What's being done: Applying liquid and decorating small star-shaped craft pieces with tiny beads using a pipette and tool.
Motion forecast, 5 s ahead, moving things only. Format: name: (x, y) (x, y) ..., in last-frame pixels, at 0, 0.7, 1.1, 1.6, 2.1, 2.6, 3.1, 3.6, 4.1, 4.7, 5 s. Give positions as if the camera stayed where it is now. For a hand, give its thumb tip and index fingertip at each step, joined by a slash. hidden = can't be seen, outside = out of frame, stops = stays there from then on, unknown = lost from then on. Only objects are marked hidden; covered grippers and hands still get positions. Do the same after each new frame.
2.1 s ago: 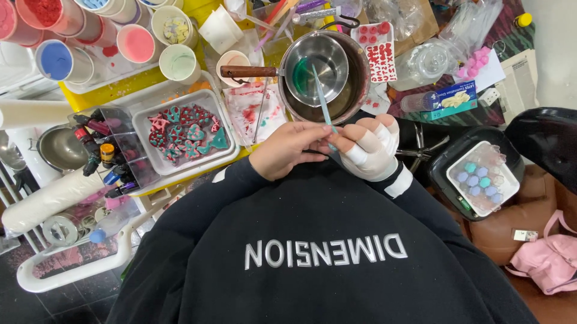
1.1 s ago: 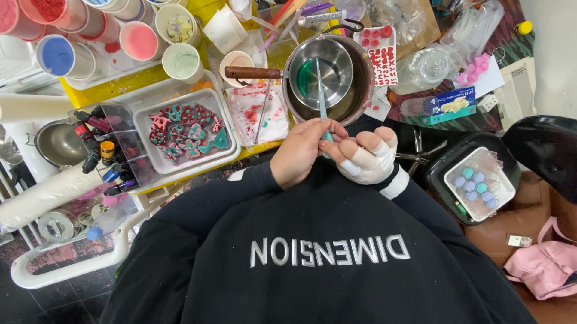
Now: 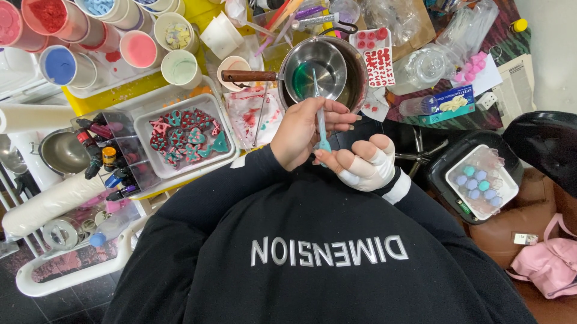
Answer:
translucent teal plastic pipette: (321, 117) (320, 117) (306, 114) (298, 113) (301, 123) (307, 123) (305, 125) (304, 127) (304, 128) (303, 126) (300, 123)
left hand: (319, 98)/(342, 109) (313, 103)/(348, 125) (308, 128)/(322, 140) (296, 133)/(300, 147) (291, 145)/(291, 164) (298, 149)/(293, 168) (294, 150)/(288, 170) (292, 153)/(284, 173) (292, 153)/(285, 175) (289, 151)/(284, 173) (286, 146)/(286, 170)
right hand: (327, 156)/(318, 152) (329, 152)/(315, 150) (311, 159)/(305, 148) (317, 127)/(300, 128) (304, 115)/(292, 122) (316, 104)/(305, 111) (321, 98)/(312, 106) (324, 95)/(316, 102) (325, 93)/(317, 98) (326, 86)/(315, 92) (316, 104)/(304, 103)

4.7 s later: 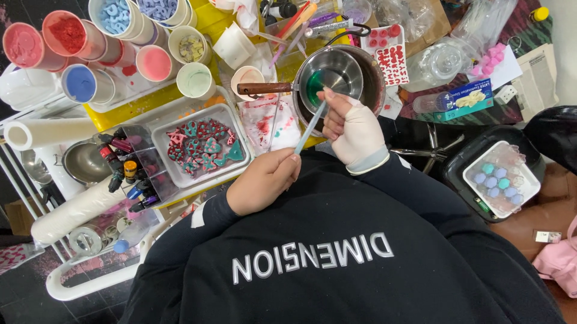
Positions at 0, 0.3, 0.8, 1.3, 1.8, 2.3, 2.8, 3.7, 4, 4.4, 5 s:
translucent teal plastic pipette: (308, 131) (306, 128) (311, 130) (312, 129) (313, 132) (312, 135) (311, 136) (308, 136) (306, 135) (298, 130) (294, 128)
left hand: (296, 157)/(291, 179) (292, 151)/(293, 175) (300, 153)/(297, 168) (298, 153)/(297, 171) (299, 156)/(297, 174) (300, 157)/(297, 176) (298, 157)/(295, 176) (295, 159)/(292, 177) (293, 158)/(292, 177) (285, 153)/(285, 176) (281, 151)/(283, 173)
right hand: (331, 91)/(321, 97) (322, 109)/(310, 108) (332, 104)/(331, 103) (333, 106)/(330, 108) (340, 103)/(337, 102) (341, 100)/(339, 101) (340, 99)/(339, 100) (339, 97)/(337, 98) (335, 96)/(331, 98) (326, 107)/(321, 107) (330, 102)/(339, 101)

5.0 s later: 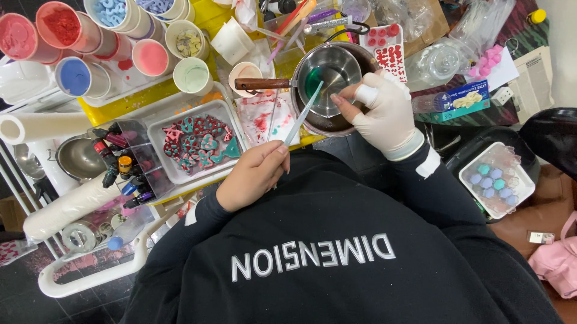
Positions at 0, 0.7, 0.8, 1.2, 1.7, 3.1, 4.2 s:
right hand: (334, 99)/(343, 98) (329, 107)/(349, 89) (332, 107)/(346, 88) (332, 99)/(337, 93) (330, 125)/(338, 77) (348, 105)/(367, 83) (351, 114)/(373, 17)

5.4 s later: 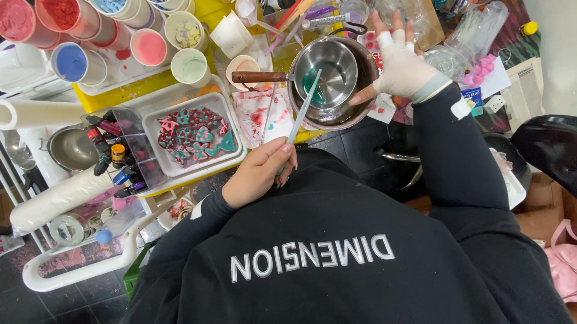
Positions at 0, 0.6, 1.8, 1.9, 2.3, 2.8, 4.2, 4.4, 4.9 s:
translucent teal plastic pipette: (300, 117) (294, 115) (251, 153) (262, 153) (265, 114) (303, 114) (407, 39) (407, 25) (397, 16)
left hand: (287, 147)/(292, 166) (288, 147)/(303, 157) (249, 167)/(267, 165) (245, 168)/(256, 163) (214, 164)/(223, 162) (255, 137)/(262, 143) (324, 102)/(324, 90) (317, 108)/(321, 89) (241, 108)/(255, 102)
right hand: (357, 106)/(378, 15) (353, 112)/(391, 71) (264, 186)/(259, 188) (265, 183)/(262, 182) (253, 176)/(233, 180) (268, 176)/(259, 156) (345, 102)/(348, 94) (339, 90)/(350, 82) (334, 84)/(348, 76)

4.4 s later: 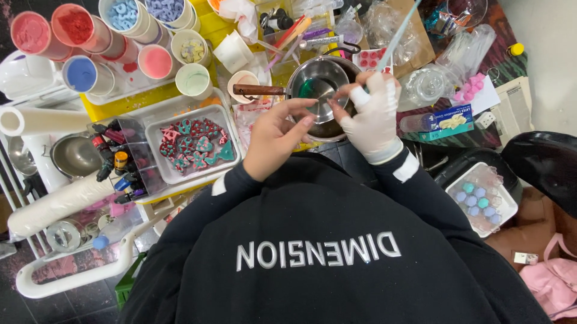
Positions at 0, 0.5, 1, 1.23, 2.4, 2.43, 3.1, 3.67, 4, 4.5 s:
translucent teal plastic pipette: (391, 47) (382, 39) (395, 68) (397, 87) (358, 110) (357, 110) (341, 113) (324, 129) (334, 123) (346, 125)
left hand: (309, 120)/(313, 103) (238, 119)/(252, 113) (242, 141)/(249, 133) (247, 125)/(243, 115) (253, 108)/(259, 95) (253, 108)/(259, 95) (261, 113)/(259, 100) (265, 114)/(263, 102) (266, 116)/(264, 103) (266, 115)/(267, 104)
right hand: (330, 104)/(340, 96) (326, 98)/(338, 91) (406, 93)/(417, 77) (430, 98)/(420, 83) (381, 121)/(376, 107) (378, 120)/(373, 106) (349, 123)/(349, 118) (322, 147)/(323, 141) (333, 138)/(336, 134) (358, 146)/(359, 129)

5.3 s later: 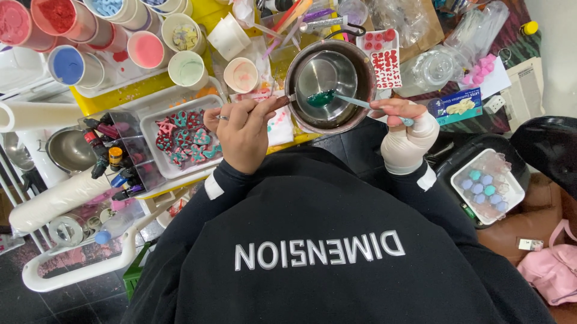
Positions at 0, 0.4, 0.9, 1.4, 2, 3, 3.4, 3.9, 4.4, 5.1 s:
translucent teal plastic pipette: (373, 108) (371, 104) (368, 109) (365, 113) (374, 112) (368, 101) (369, 99) (367, 102) (363, 104) (362, 105)
left hand: (274, 112)/(272, 98) (273, 112)/(272, 100) (268, 114)/(275, 99) (271, 114)/(278, 101) (268, 116)/(278, 103) stops
right hand: (389, 119)/(390, 111) (389, 118)/(387, 106) (386, 122)/(386, 112) (376, 128)/(384, 123) (408, 122)/(398, 105) (392, 102)/(383, 97) (386, 105)/(381, 98) (381, 109)/(378, 101) (382, 113)/(372, 98) (383, 116)/(371, 100)

